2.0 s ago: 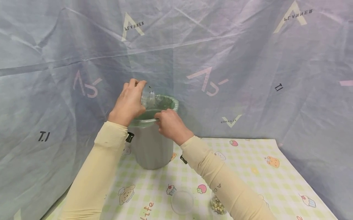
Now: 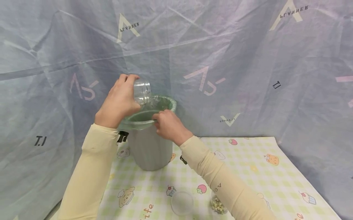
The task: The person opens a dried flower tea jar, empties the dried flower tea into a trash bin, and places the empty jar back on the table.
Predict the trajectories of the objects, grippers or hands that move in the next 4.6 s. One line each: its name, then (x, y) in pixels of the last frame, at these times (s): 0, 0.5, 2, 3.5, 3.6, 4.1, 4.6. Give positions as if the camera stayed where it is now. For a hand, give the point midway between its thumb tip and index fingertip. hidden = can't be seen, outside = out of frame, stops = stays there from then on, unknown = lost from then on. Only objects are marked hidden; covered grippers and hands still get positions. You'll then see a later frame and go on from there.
short wide clear jar: (140, 92) (138, 96) (143, 151) (154, 201) stops
left hand: (135, 91) (135, 98) (149, 149) (153, 199) (153, 200) (152, 200) (160, 189)
right hand: (155, 124) (153, 122) (193, 132) (245, 159) (243, 159) (241, 161) (242, 164)

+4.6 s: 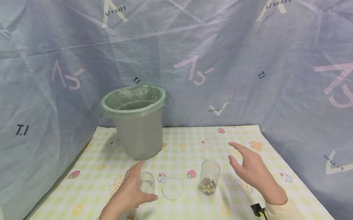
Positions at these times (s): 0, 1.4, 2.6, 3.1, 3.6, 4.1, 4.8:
tall clear jar of dried flower tea: (209, 178) (209, 175) (210, 174) (206, 157) (198, 141) (194, 144) (191, 147)
small clear screw lid: (211, 167) (211, 167) (213, 165) (212, 150) (212, 135) (210, 140) (206, 143)
left hand: (151, 178) (211, 178) (211, 185) (203, 166) (192, 148) (186, 148) (184, 149)
right hand: (230, 150) (226, 156) (226, 155) (228, 146) (219, 131) (208, 132) (203, 137)

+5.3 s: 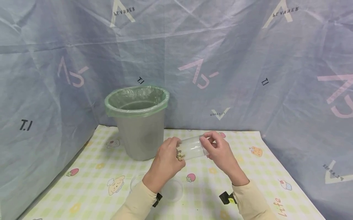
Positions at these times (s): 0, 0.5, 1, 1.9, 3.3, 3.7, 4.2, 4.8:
left hand: (182, 152) (179, 154) (178, 155) (177, 155) (178, 156) (177, 156) stops
right hand: (202, 139) (198, 141) (197, 145) (197, 151) (197, 141) (196, 143) (196, 146) (199, 150)

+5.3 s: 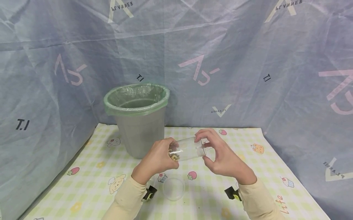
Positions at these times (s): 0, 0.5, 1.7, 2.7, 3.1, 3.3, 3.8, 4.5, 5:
tall clear jar of dried flower tea: (186, 149) (186, 148) (185, 148) (185, 148) (183, 145) (183, 145) (180, 140) stops
small clear screw lid: (200, 147) (199, 144) (198, 144) (199, 145) (201, 144) (205, 143) (216, 150) (230, 171) (228, 186)
left hand: (177, 157) (177, 157) (177, 155) (176, 156) (174, 154) (174, 153) (173, 150) stops
right hand: (201, 150) (196, 139) (196, 141) (200, 148) (203, 146) (206, 144) (216, 151) (226, 174) (227, 187)

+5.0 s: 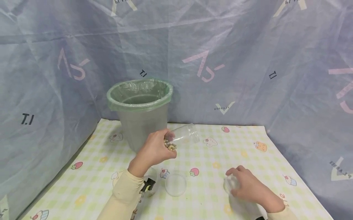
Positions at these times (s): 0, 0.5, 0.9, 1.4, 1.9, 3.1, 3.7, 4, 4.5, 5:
tall clear jar of dried flower tea: (181, 137) (181, 137) (181, 137) (179, 136) (177, 135) (153, 118) (137, 106) (130, 103) (123, 97) (123, 93)
left hand: (175, 146) (174, 146) (174, 146) (173, 145) (171, 144) (152, 128) (137, 116) (130, 112) (122, 107) (118, 104)
right hand: (230, 184) (228, 187) (228, 188) (227, 188) (225, 184) (195, 123) (179, 109) (173, 105) (158, 105) (153, 108)

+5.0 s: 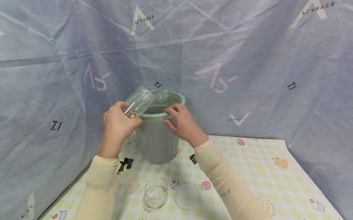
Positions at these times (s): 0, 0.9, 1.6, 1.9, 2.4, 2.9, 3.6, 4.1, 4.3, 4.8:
tall clear jar of dried flower tea: (138, 103) (140, 102) (145, 101) (146, 100) (148, 100) (148, 101) (148, 102) (150, 101) stops
left hand: (133, 112) (133, 111) (135, 104) (133, 101) (137, 99) (139, 98) (139, 99) (141, 97) (142, 95) (144, 96)

